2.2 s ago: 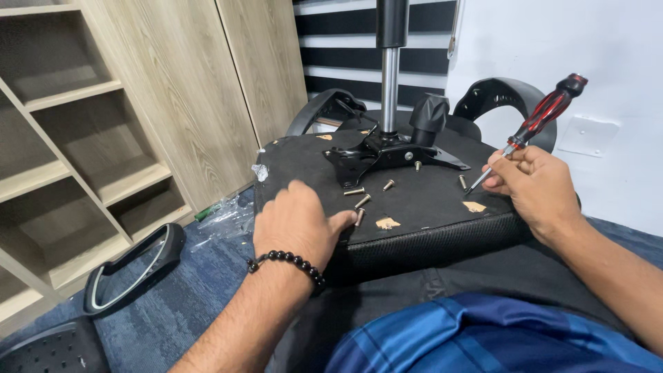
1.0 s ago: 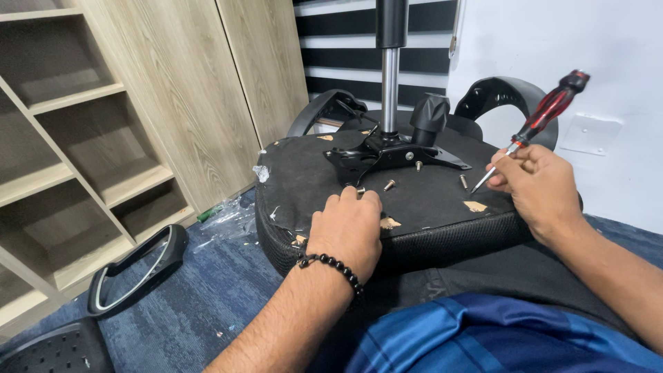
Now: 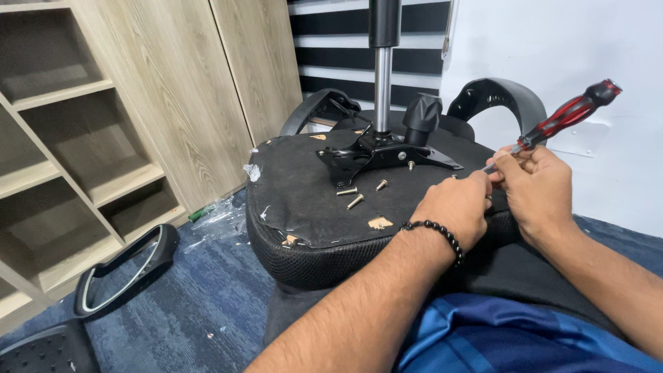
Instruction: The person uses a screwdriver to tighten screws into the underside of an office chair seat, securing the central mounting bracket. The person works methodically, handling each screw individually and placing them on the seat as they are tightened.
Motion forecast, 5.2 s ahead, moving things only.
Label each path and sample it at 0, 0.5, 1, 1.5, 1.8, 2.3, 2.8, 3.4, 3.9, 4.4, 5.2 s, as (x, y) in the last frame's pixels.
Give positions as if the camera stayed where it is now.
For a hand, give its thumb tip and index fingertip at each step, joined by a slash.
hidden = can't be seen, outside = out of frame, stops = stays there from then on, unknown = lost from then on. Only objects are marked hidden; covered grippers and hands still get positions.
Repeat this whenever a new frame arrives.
red and black screwdriver: (541, 133) (539, 133) (535, 133) (535, 132) (535, 122) (533, 119) (544, 127) (524, 115) (495, 112) (509, 110) (488, 112)
left hand: (487, 202)/(481, 193) (472, 209)/(467, 195) (474, 206)/(470, 194) (477, 200)/(473, 195) (479, 201)/(476, 190) (481, 195)/(464, 191) (480, 196)/(467, 196) (480, 195)/(468, 193) (479, 192)/(469, 191) (476, 191)/(469, 191) (479, 195)/(468, 193)
right hand: (499, 153)/(500, 153) (500, 154)/(499, 154) (497, 156)/(496, 154) (496, 156)/(496, 155) (496, 149)/(493, 149) (496, 149)/(495, 149) (506, 152)/(502, 151) (490, 148)/(492, 146) (477, 150)/(481, 138) (489, 150)/(473, 152) (470, 154)/(473, 159)

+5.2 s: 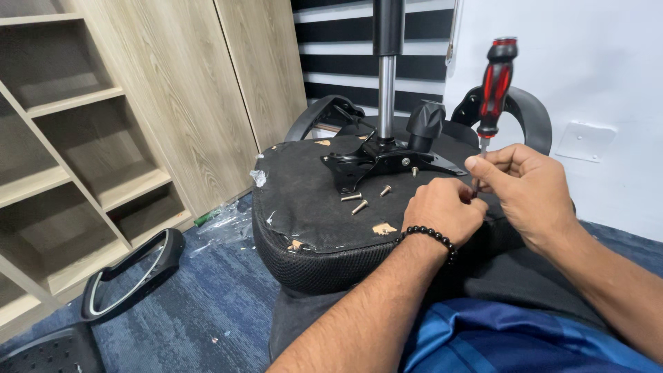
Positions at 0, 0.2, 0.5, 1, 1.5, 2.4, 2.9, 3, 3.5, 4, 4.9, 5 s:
red and black screwdriver: (489, 120) (487, 121) (503, 118) (514, 121) (475, 121) (464, 130) (484, 119) (486, 120) (495, 120) (498, 121) (464, 130) (463, 131)
right hand: (472, 162)/(475, 167) (469, 163)/(478, 168) (475, 160)/(486, 165) (490, 161)/(474, 160) (464, 165)/(469, 169) (471, 167)/(454, 167) (474, 162)/(469, 164) (474, 164)/(474, 166) (483, 159)/(469, 154) (477, 159)/(482, 160) (465, 165)/(472, 164) (467, 166)/(470, 157)

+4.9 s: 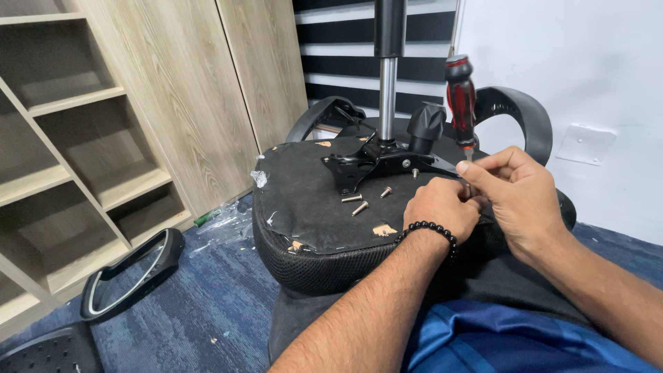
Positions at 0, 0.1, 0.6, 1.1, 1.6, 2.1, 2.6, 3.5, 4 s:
red and black screwdriver: (465, 133) (464, 133) (470, 131) (478, 131) (488, 125) (488, 125) (480, 127) (481, 126) (502, 128)
right hand: (466, 167)/(472, 167) (467, 169)/(471, 160) (474, 167)/(457, 167) (466, 166)/(472, 169) (470, 159)/(476, 160) (483, 157)/(470, 160) (473, 161)/(476, 161) (473, 162)/(476, 164) (494, 157)/(476, 157)

